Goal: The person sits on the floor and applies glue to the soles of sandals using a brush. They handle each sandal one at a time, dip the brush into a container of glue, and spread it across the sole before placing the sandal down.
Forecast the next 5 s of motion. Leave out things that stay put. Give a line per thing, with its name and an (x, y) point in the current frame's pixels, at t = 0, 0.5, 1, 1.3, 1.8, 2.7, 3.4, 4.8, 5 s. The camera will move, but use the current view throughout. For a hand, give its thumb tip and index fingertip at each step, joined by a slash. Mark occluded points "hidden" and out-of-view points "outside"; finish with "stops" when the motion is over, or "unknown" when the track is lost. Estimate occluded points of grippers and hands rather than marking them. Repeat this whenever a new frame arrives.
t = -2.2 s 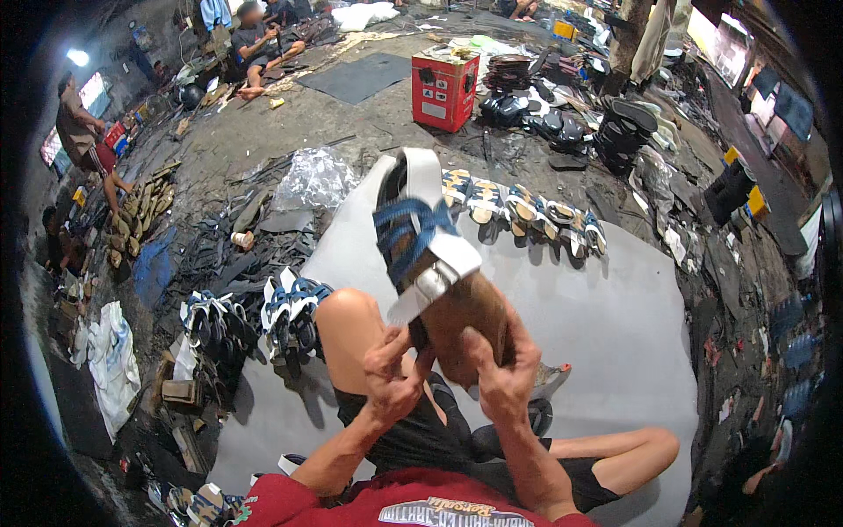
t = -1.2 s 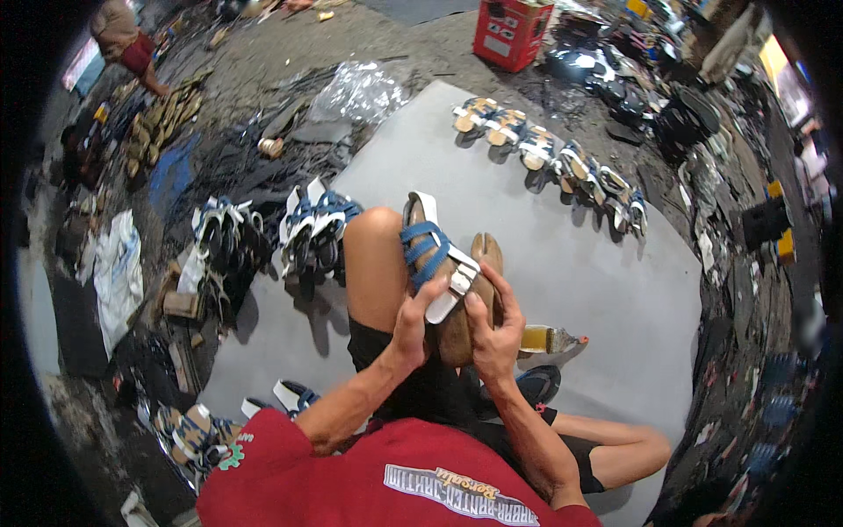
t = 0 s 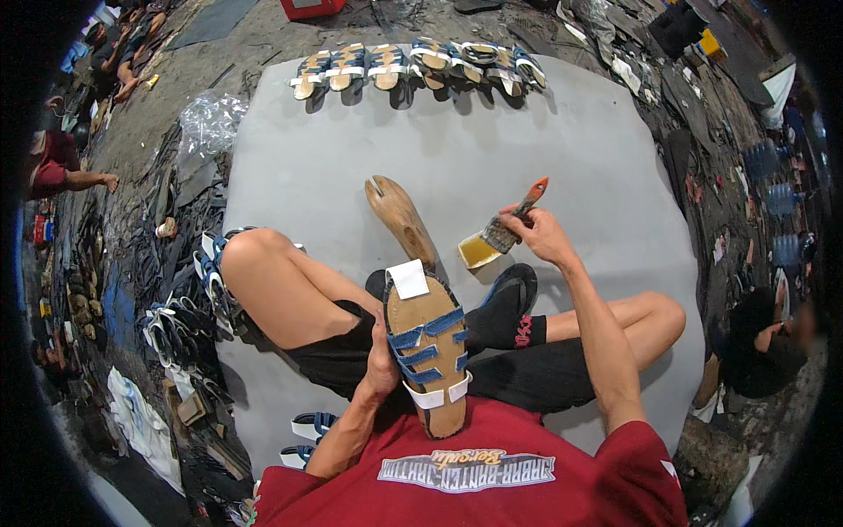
blue and white strapped sandal: (427, 350) (427, 357) (423, 352) (416, 349) (389, 310) (426, 276) (420, 274) (422, 307) (426, 318)
wooden shoe last: hidden hidden hidden hidden hidden (455, 351) (447, 354) (389, 387) (388, 382)
glue brush with orange handle tip: (516, 217) (519, 227) (496, 232) (484, 242) (516, 237) (551, 233) (564, 239) (511, 232) (480, 229)
left hand: (371, 316)/(411, 297) (375, 331)/(392, 305) (361, 319)/(411, 304) (360, 322)/(405, 306) (341, 288)/(379, 274) (381, 258)/(420, 232) (374, 270)/(413, 244) (382, 253)/(428, 256) (382, 252)/(428, 250)
right hand: (506, 218)/(505, 218) (510, 227)/(509, 231) (490, 243)/(488, 233) (482, 250)/(479, 241) (508, 240)/(520, 250) (485, 241)/(488, 222) (509, 235)/(495, 221) (458, 248)/(447, 222) (439, 255)/(430, 229)

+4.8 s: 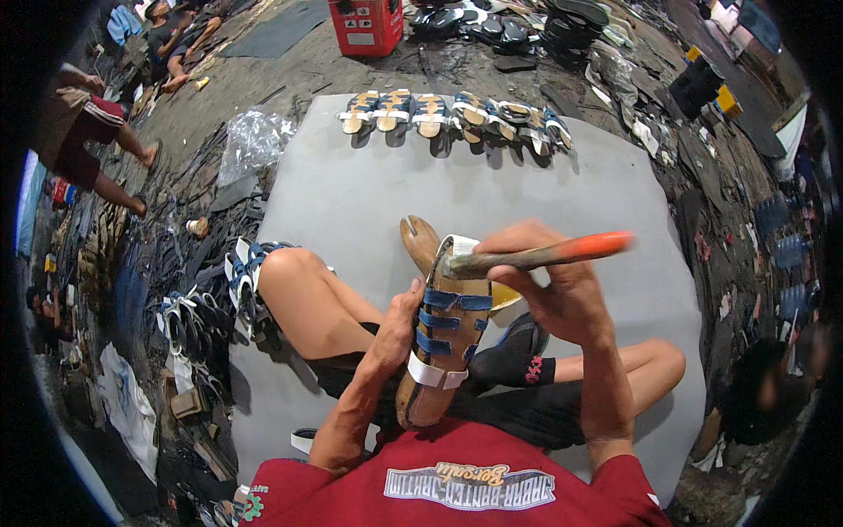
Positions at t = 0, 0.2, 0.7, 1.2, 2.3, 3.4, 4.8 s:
blue and white strapped sandal: (445, 332) (447, 343) (404, 323) (392, 298) (414, 302) (431, 321) (417, 316)
wooden shoe last: (406, 402) (405, 398) (403, 389) (401, 382) hidden hidden hidden
glue brush with orange handle tip: (533, 257) (509, 256) (519, 243) (503, 287) (539, 279) (542, 237) (505, 290)
left hand: (416, 279)/(454, 288) (415, 279)/(454, 284) (353, 292)/(414, 288) (350, 288)/(388, 280) (367, 279)/(424, 277) (386, 300)/(425, 300) (368, 298)/(408, 292)
right hand: (488, 274)/(480, 254) (469, 282)/(464, 259) (497, 262)/(491, 250) (499, 294)/(499, 286) (536, 266)/(525, 281) (495, 259)/(491, 232) (455, 307)/(445, 284)

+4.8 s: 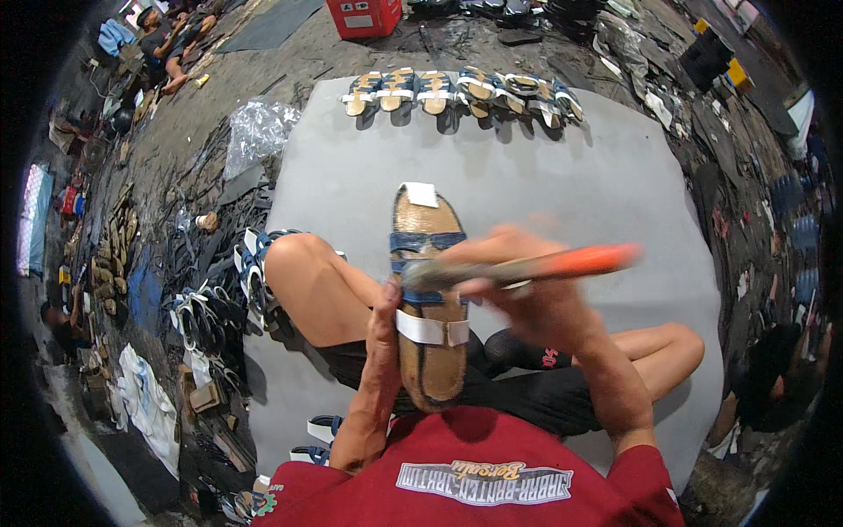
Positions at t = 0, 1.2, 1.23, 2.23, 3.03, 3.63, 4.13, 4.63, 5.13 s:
blue and white strapped sandal: (429, 298) (388, 297) (385, 297) (381, 273) (441, 261) (438, 258) (406, 261) (415, 258) (369, 246)
wooden shoe last: hidden hidden hidden (382, 360) (435, 371) (440, 379) (410, 377) (412, 379) (403, 352)
glue brush with orange handle tip: (520, 269) (516, 278) (526, 269) (516, 262) (577, 247) (529, 280) (559, 244) (512, 277) (499, 285)
left hand: (376, 280)/(420, 272) (351, 289)/(411, 271) (348, 290)/(408, 271) (333, 279)/(378, 258) (395, 264)/(435, 252) (394, 273)/(431, 256) (353, 275)/(398, 259) (362, 270)/(413, 255) (330, 265)/(373, 238)
right hand: (468, 287)/(456, 263) (493, 286)/(484, 271) (498, 282)/(489, 265) (514, 263)/(518, 261) (566, 250)/(546, 243) (473, 295)/(471, 270) (501, 265)/(493, 255) (463, 305)/(460, 283) (475, 287)/(470, 287)

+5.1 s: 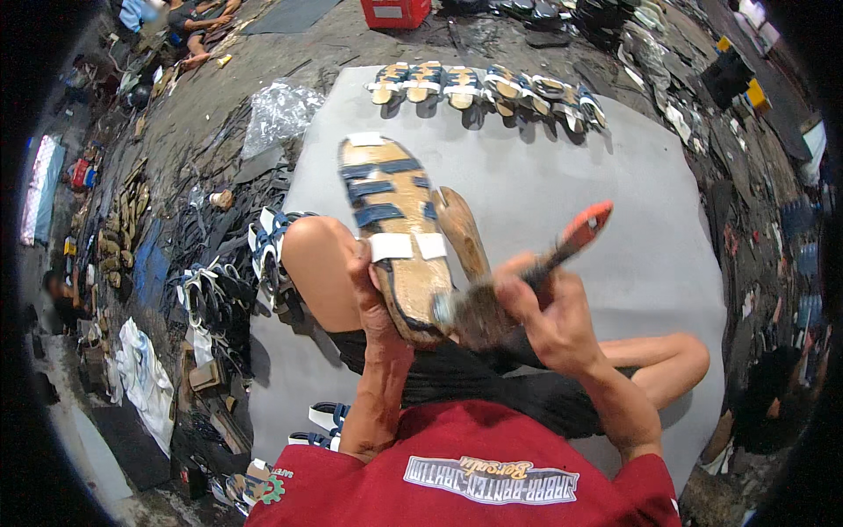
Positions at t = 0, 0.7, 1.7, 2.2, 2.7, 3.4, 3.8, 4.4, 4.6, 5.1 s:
blue and white strapped sandal: (395, 231) (421, 222) (401, 217) (473, 238) (423, 151) (471, 92) (466, 83) stops
wooden shoe last: (421, 340) (439, 334) (422, 292) (497, 284) (506, 248) (518, 235) (586, 234) (638, 288) stops
glue brush with orange handle tip: (527, 277) (535, 275) (556, 261) (564, 262) stops
left hand: (355, 246)/(398, 223) (384, 230)/(411, 215) (367, 219)/(401, 206) (465, 250)/(462, 245) (391, 141)/(406, 137) (447, 76)/(448, 82) (415, 55)/(413, 61) (347, 163)/(358, 161) (379, 154)/(389, 153) (474, 161)/(465, 163)
right hand: (503, 277)/(496, 277) (492, 304)/(480, 276) (550, 255)/(569, 245) (510, 282)/(518, 260) (534, 277)/(533, 256) (539, 272)/(548, 256) (625, 263)/(601, 256) (633, 338)/(616, 324) (629, 296)/(596, 283) (508, 219)/(497, 202)

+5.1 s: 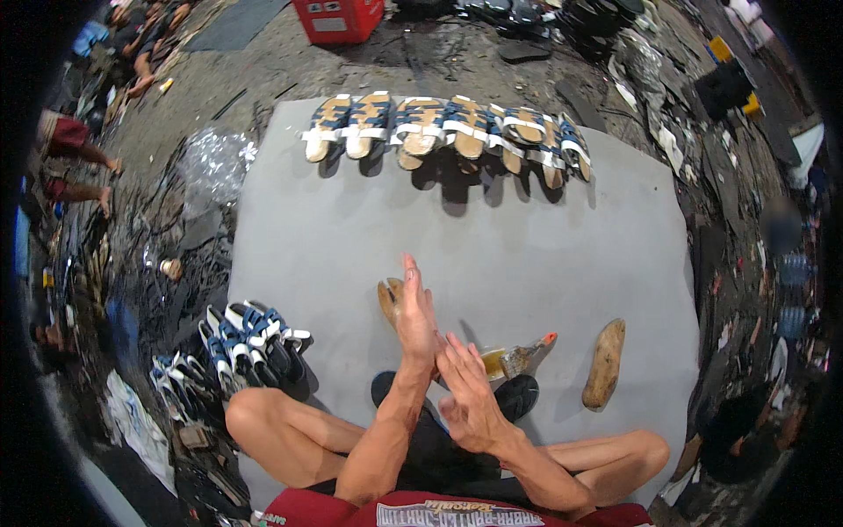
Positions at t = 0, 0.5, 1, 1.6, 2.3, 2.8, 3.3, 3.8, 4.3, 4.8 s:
blue and white strapped sandal: (315, 496) (315, 496) (315, 496) (315, 496) (315, 496) (315, 496) (319, 433) (408, 364) (455, 410) (353, 429)
blue and white strapped sandal: hidden (302, 517) (302, 517) (302, 517) (302, 517) (320, 494) (316, 452) (323, 307) (317, 340) (317, 340)
left hand: (417, 279)/(411, 262) (408, 399)/(378, 346) (438, 503)/(399, 442) (333, 477)/(272, 439) (301, 495)/(293, 512) (328, 484)/(332, 481) (339, 454)/(331, 446) (337, 303)/(314, 301) outside (304, 428)/(346, 389)
right hand: (447, 395)/(443, 339) (443, 436)/(422, 391) (424, 449)/(436, 406) outside/(379, 476) (486, 370)/(486, 358) (392, 369)/(394, 344) (368, 427)/(355, 413) (454, 340)/(455, 323) (499, 366)/(498, 351) (419, 406)/(410, 405)

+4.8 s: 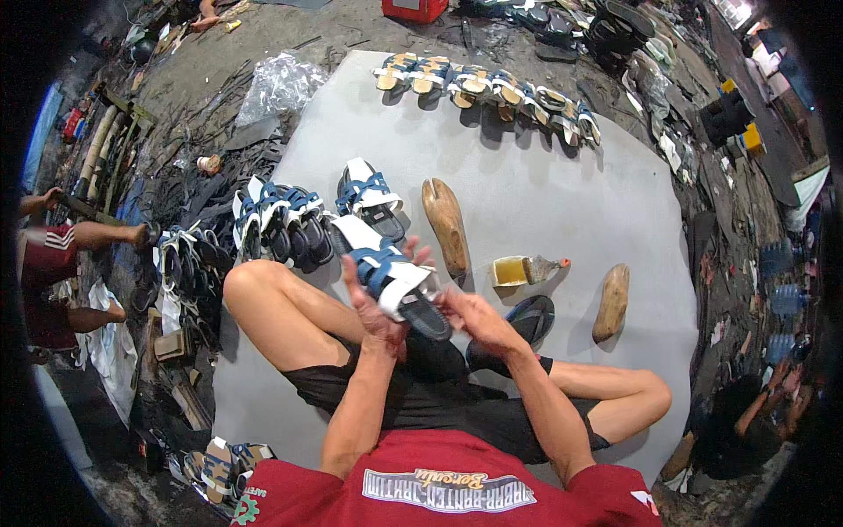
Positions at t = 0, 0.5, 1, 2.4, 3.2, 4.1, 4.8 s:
wooden shoe last: (445, 228) (462, 240) (405, 329) (389, 322) (458, 388) hidden hidden
glue brush with orange handle tip: (545, 269) (545, 269) (545, 269) (545, 269) (545, 269) (527, 266) (557, 269)
blue and white strapped sandal: (390, 277) (311, 263) (353, 264) (339, 270) (409, 334) (443, 361) (421, 332)
left hand: (340, 260)/(394, 235) (258, 248)/(324, 210) (314, 268)/(385, 240) (348, 274)/(372, 265) (347, 292)/(426, 257) (402, 313)/(459, 336) (372, 292)/(438, 300)
right hand: (453, 282)/(439, 291) (469, 263)/(476, 239) (405, 338)/(427, 295) (378, 318)/(395, 275) (454, 342)/(447, 327) (522, 275)/(522, 264) (541, 267)/(541, 282)

